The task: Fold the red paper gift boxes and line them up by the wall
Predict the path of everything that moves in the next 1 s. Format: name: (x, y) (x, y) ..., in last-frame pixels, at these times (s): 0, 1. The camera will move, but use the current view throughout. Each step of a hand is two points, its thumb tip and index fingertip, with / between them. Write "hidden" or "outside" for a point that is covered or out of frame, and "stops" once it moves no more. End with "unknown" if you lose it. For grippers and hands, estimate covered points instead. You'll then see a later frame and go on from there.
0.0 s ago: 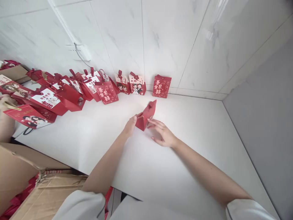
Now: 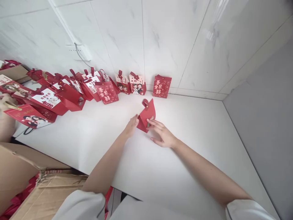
small red gift box with ribbon loop: (146, 117) (120, 138)
right hand: (153, 138)/(147, 130) (133, 155)/(127, 136)

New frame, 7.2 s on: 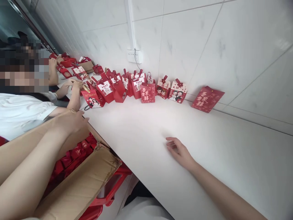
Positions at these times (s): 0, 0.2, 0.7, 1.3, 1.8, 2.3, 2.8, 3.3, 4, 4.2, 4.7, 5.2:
red floral gift box with gold characters: (207, 99) (207, 99) (207, 99) (205, 97) (189, 116) (183, 123) (184, 125) (185, 128) (190, 136) (190, 136) (191, 136) (191, 132)
right hand: (169, 147)/(167, 140) (170, 146)/(167, 139) (188, 122)/(188, 117) (213, 99)/(214, 100) (204, 113)/(202, 117) (196, 131)/(193, 130) (198, 123)/(201, 113) (196, 119)/(196, 115) (206, 126)/(199, 119) (202, 125)/(200, 125) (207, 126)/(198, 121) (205, 116)/(202, 118)

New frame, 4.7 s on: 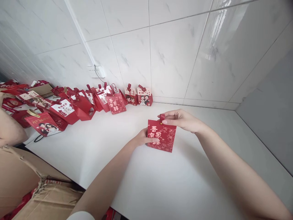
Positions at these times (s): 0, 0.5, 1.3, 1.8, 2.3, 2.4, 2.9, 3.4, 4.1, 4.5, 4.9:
red floral gift box with gold characters: (161, 136) (161, 131) (151, 121) (151, 120) (152, 119) (152, 119) (153, 120) (154, 120) (154, 125) (152, 125) (150, 121)
left hand: (159, 141)/(160, 132) (157, 133)/(157, 128) (143, 121)/(147, 120) (144, 124)/(148, 121) (145, 126)/(148, 124) (146, 127)/(148, 125) (147, 128)/(148, 125) (148, 135)/(150, 126) (151, 136)/(146, 118) (150, 134)/(148, 124) (138, 119)/(142, 122)
right hand: (164, 120)/(159, 119) (161, 112)/(162, 115) (159, 125)/(157, 126) (160, 123)/(154, 123) (161, 121)/(160, 124) (162, 120)/(162, 125) (163, 120)/(163, 123) (163, 120)/(164, 124) (161, 123)/(157, 123) (166, 120)/(156, 124) (160, 124)/(157, 127)

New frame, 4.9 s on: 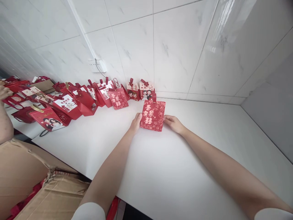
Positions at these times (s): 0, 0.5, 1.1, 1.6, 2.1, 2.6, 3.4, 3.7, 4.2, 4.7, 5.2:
red floral gift box with gold characters: (153, 116) (155, 116) (156, 113) (156, 112) (155, 117) (152, 113) (155, 115) (155, 116) (155, 116) (155, 115) (156, 121)
left hand: (141, 114)/(145, 117) (149, 123)/(151, 120) (148, 118)/(148, 124) (148, 117)/(150, 120) (150, 130)/(152, 122) (147, 119)/(145, 119) (148, 119)/(147, 119) (147, 120)/(145, 120) (148, 121)/(146, 121) (149, 124)/(147, 121) (147, 115)/(151, 117)
right hand: (163, 118)/(159, 121) (164, 116)/(161, 119) (165, 114)/(161, 118) (164, 113)/(160, 118) (163, 124)/(158, 122) (165, 117)/(164, 120) (164, 116)/(163, 117) (163, 117)/(164, 118) (162, 119)/(161, 116) (163, 119)/(162, 120) (162, 114)/(160, 116)

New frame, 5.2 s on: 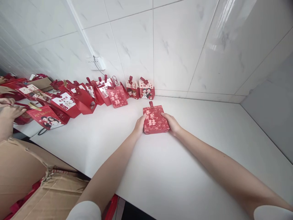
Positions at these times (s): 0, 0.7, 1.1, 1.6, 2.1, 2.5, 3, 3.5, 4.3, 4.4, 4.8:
left hand: (146, 113)/(150, 115) (153, 125)/(151, 111) (151, 125)/(150, 111) (152, 124)/(150, 112) (150, 118)/(149, 111) (150, 119)/(150, 113) (153, 123)/(149, 113) (154, 125)/(149, 113) (153, 123)/(149, 114) stops
right hand: (161, 113)/(160, 115) (162, 118)/(161, 108) (158, 123)/(156, 112) (161, 119)/(157, 113) (161, 119)/(157, 113) (161, 119)/(157, 113) (162, 119)/(157, 113) (160, 122)/(157, 113) (160, 123)/(157, 113) (160, 123)/(157, 113) (160, 118)/(164, 109)

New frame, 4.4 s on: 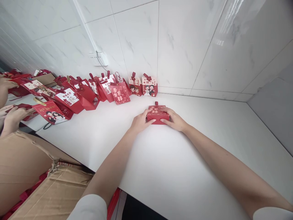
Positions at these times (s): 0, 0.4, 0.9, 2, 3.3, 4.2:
red floral gift box with gold characters: (157, 115) (158, 114) (152, 105) (153, 106) (160, 111) (155, 107)
left hand: (155, 120)/(151, 111) (154, 119)/(151, 112) (155, 116)/(154, 112) (155, 117)/(151, 117) (151, 119)/(151, 117) (148, 112)/(146, 112)
right hand: (162, 120)/(160, 110) (163, 115)/(167, 106) (159, 121)/(154, 114) (165, 115)/(168, 121) (166, 116)/(166, 117) (164, 115)/(165, 117)

